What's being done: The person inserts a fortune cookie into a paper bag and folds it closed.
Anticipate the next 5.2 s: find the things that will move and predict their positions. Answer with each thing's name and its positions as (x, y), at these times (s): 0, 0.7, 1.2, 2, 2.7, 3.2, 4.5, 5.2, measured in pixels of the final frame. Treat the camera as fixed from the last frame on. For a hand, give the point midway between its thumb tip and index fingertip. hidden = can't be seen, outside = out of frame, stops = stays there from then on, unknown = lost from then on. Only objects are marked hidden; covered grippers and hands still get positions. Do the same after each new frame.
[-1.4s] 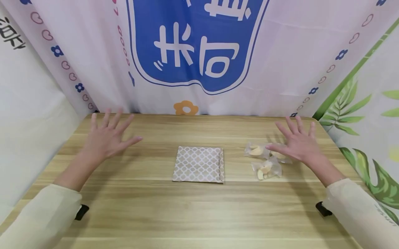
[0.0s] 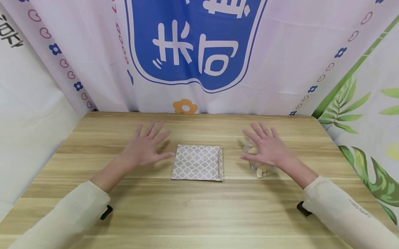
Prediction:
left hand: (166, 142) (182, 154) (186, 159) (187, 161) (185, 161) (188, 160) (190, 158) (192, 160)
right hand: (237, 142) (221, 149) (211, 156) (214, 162) (214, 161) (213, 160) (213, 151) (215, 153)

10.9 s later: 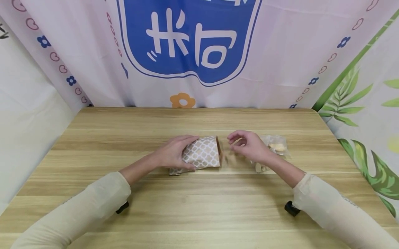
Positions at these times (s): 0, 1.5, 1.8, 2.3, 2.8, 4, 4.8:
fortune cookie in clear wrapper: (255, 143) (255, 143) (255, 143) (252, 142) (250, 141) (249, 140) (245, 141)
right hand: (224, 144) (245, 135) (247, 136) (248, 141) (248, 143) (244, 143) (242, 143)

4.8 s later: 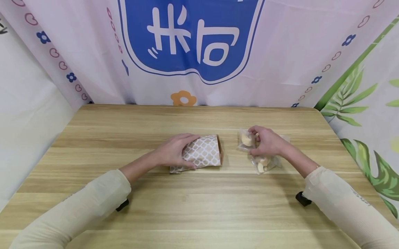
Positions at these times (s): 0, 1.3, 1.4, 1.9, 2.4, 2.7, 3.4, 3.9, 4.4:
fortune cookie in clear wrapper: (246, 140) (243, 142) (243, 142) (241, 142) (239, 141) (238, 141) (232, 146) (229, 148) (229, 149)
right hand: (243, 142) (240, 143) (239, 143) (238, 143) (236, 142) (235, 142) (230, 145) (226, 146) (227, 147)

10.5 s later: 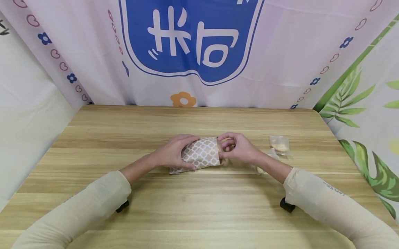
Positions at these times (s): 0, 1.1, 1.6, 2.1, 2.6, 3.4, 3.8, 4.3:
right hand: (213, 148) (212, 150) (212, 145) (213, 146) (219, 147) (228, 144) (235, 144) (242, 147)

